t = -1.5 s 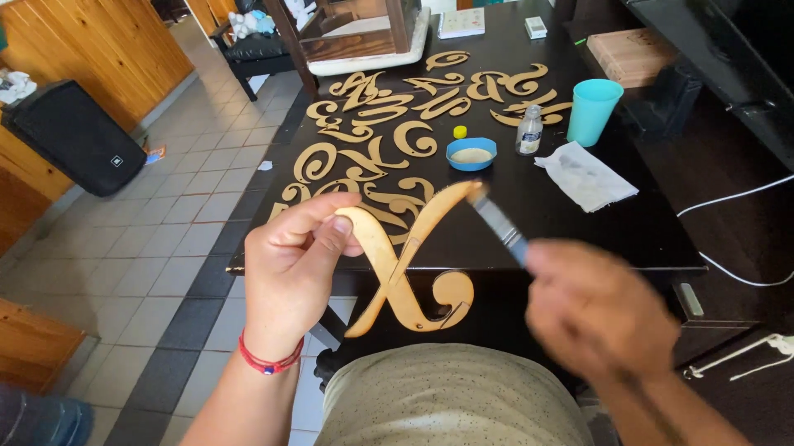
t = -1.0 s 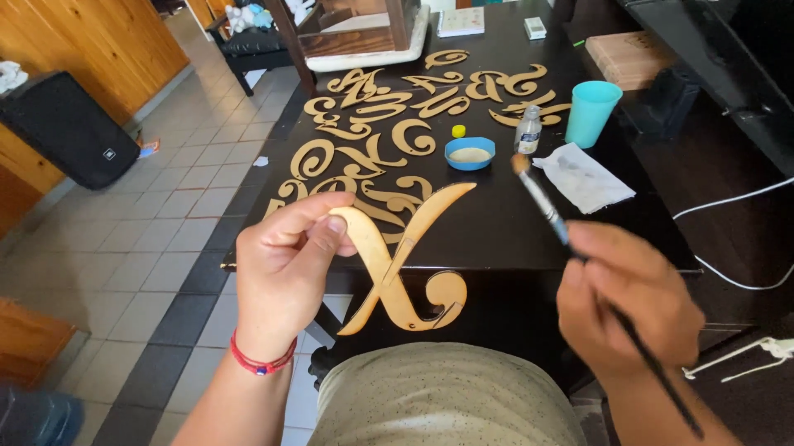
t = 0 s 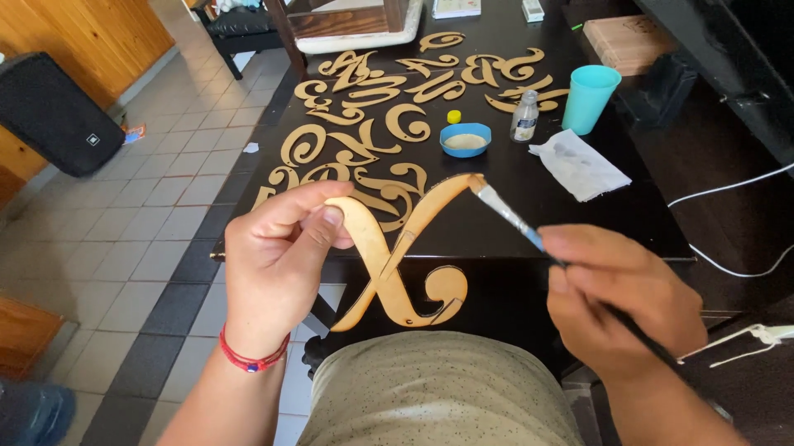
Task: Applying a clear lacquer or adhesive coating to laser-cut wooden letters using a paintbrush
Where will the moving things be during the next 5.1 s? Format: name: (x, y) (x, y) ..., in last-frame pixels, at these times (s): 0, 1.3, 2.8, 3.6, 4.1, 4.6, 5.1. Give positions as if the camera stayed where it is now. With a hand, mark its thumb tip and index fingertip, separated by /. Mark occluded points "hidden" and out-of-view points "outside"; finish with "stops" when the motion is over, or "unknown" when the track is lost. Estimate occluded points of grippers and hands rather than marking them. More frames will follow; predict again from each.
flat paintbrush with black handle: (589, 289) (527, 311) (516, 98) (517, 113) (553, 143) (542, 199) (547, 198)
wooden script letter X: (388, 266) (410, 240) (465, 212) stops
left hand: (333, 209)/(346, 191) (380, 183)/(393, 167) (454, 154)/(443, 113) (455, 152)/(443, 120) (424, 168)/(427, 165) (433, 194)/(419, 201) (439, 232)/(431, 218)
right hand: (554, 270)/(578, 278) (504, 300)/(517, 293) (489, 111)/(490, 111) (497, 118)/(500, 119) (546, 140)/(558, 140) (526, 200)/(536, 196) (534, 201)/(542, 194)

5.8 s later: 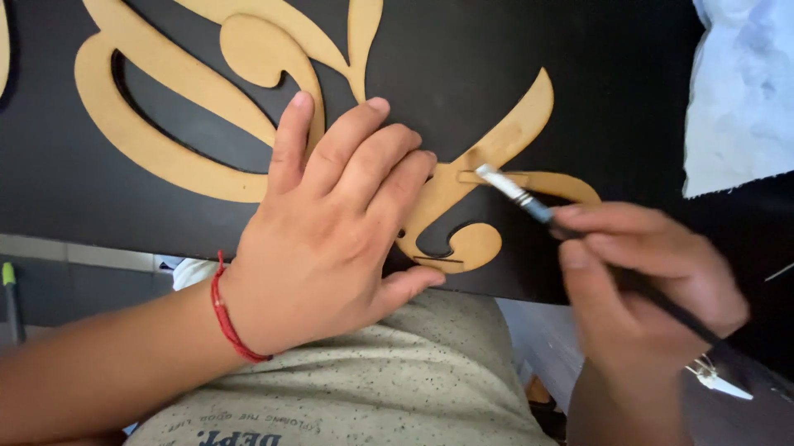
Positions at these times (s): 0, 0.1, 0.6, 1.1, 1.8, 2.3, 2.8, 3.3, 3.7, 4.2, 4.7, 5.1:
flat paintbrush with black handle: (610, 265) (614, 258) (643, 236) (701, 146) (733, 152) (754, 157) (752, 147) (735, 151) (735, 158) (680, 239) (666, 252) (607, 247)
left hand: (452, 282)/(419, 160) (448, 282)/(418, 161) (439, 284)/(416, 163) (436, 283)/(413, 166) (430, 286)/(408, 171) (429, 289)/(407, 173) (432, 290)/(406, 174) (431, 289)/(407, 176) (431, 289)/(409, 170) (431, 285)/(409, 170) (432, 285)/(409, 167) (437, 281)/(410, 163)
right hand: (564, 233)/(592, 239) (574, 221)/(590, 225) (602, 207)/(621, 195) (698, 134)/(734, 134) (679, 132)/(731, 135) (700, 144)/(726, 155) (709, 127)/(761, 137) (676, 127)/(713, 138) (671, 136)/(699, 140) (613, 199)/(623, 198) (622, 201)/(624, 219) (549, 204)/(566, 211)

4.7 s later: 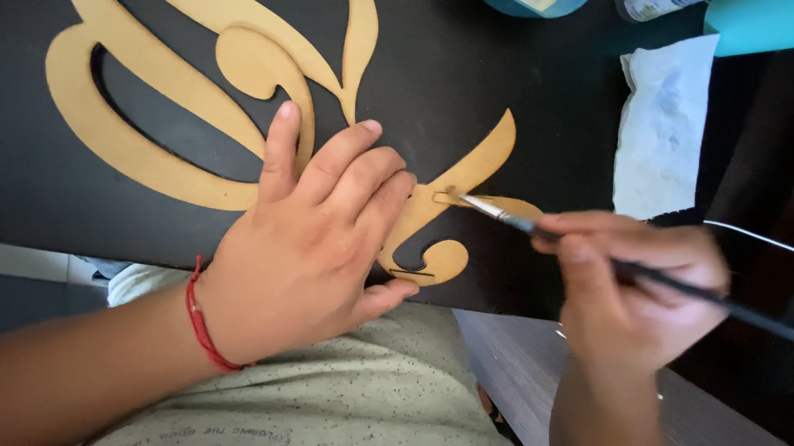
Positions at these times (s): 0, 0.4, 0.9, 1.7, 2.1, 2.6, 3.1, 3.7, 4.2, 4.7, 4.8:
flat paintbrush with black handle: (614, 264) (572, 258) (573, 299) (599, 286) (607, 277) (618, 270) (654, 287) (689, 304) (656, 299) (618, 294) (659, 296)
wooden script letter X: (432, 197) (432, 197) (432, 197) (432, 197) (432, 197) (432, 197) (492, 210) outside outside hidden hidden
left hand: (411, 293)/(399, 181) (415, 289)/(400, 176) (418, 287)/(407, 169) (417, 283)/(402, 164) (418, 284)/(403, 165) (413, 289)/(402, 174) (472, 338)/(423, 186) outside outside outside outside
right hand: (580, 221)/(581, 236) (525, 220)/(538, 227) (515, 260)/(542, 255) (556, 246)/(575, 272) (564, 238)/(573, 253) (572, 240)/(594, 238) unknown

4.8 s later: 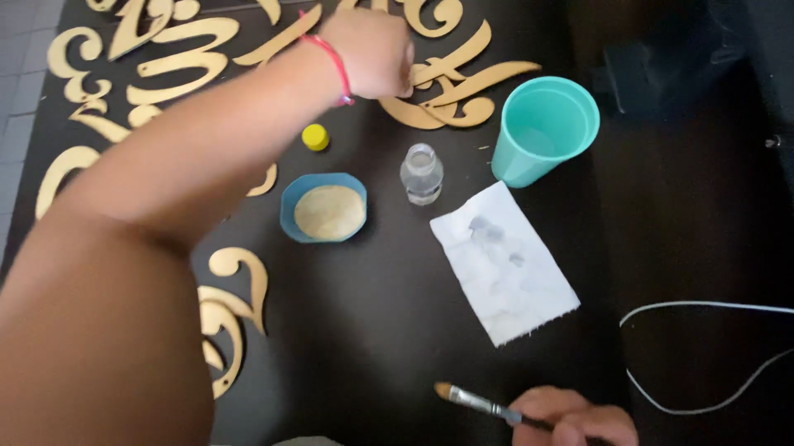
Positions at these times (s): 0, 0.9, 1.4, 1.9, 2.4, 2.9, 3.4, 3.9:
flat paintbrush with black handle: (540, 425) (584, 408) (572, 411) outside outside outside outside (343, 306)
wooden script letter H: (452, 79) (384, 241) (342, 343) outside outside hidden outside (79, 299)
right hand: (567, 426)/(557, 439) (606, 423)/(597, 401) (580, 418)/(591, 402) outside/(265, 440) outside outside outside (291, 285)/(281, 275)

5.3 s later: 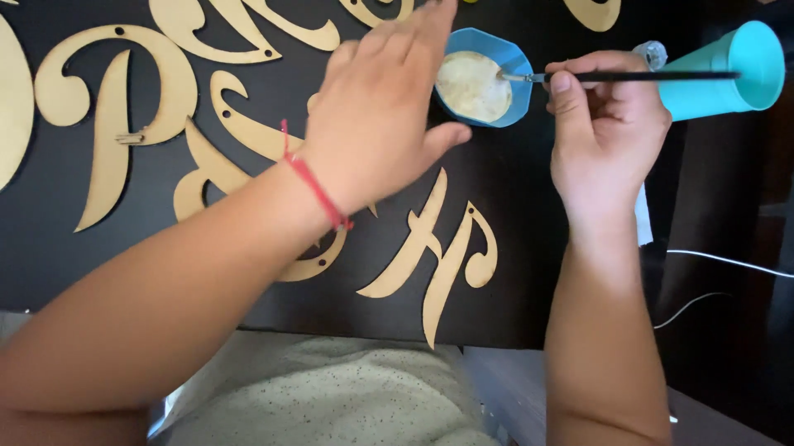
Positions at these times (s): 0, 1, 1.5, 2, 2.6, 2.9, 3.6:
flat paintbrush with black handle: (614, 77) (626, 155) (640, 160) (642, 163) (677, 166) (660, 162) (706, 156)
small blue bowl: (481, 79) (521, 106) (529, 112) (528, 124) (537, 122) (540, 106) (548, 108)
left hand: (468, 136)/(451, 16) (483, 166)/(532, 43) (489, 178)/(537, 48) (493, 176)/(544, 65) (496, 177)/(546, 56) (495, 167)/(541, 36) (498, 168)/(550, 43)
right hand: (560, 66)/(567, 68) (585, 124)/(588, 125) (579, 128)/(594, 129) (577, 142)/(575, 142) (625, 129)/(645, 137) (614, 140)/(625, 140) (672, 129)/(692, 133)

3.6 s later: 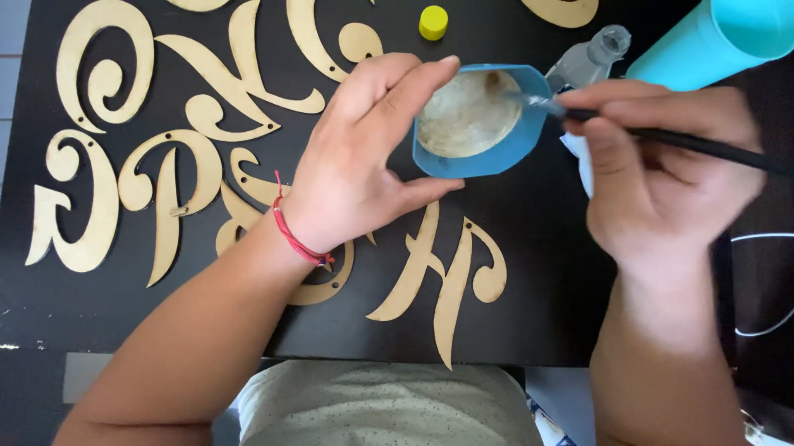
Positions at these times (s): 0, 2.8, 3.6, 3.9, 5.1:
flat paintbrush with black handle: (639, 130) (532, 376) (565, 411) (518, 436) outside
wooden script letter H: (438, 266) (440, 258) (382, 254) (352, 243) (410, 196)
small blue bowl: (480, 120) hidden (448, 139) stops
left hand: (465, 183)/(446, 68) (446, 200)/(441, 199) (363, 148)/(381, 160) (324, 141)/(352, 169) (378, 139)/(377, 146)
right hand: (595, 112)/(619, 111) (508, 344)/(516, 350) (535, 372)/(514, 341) (482, 372)/(476, 383) (479, 388)/(490, 395)

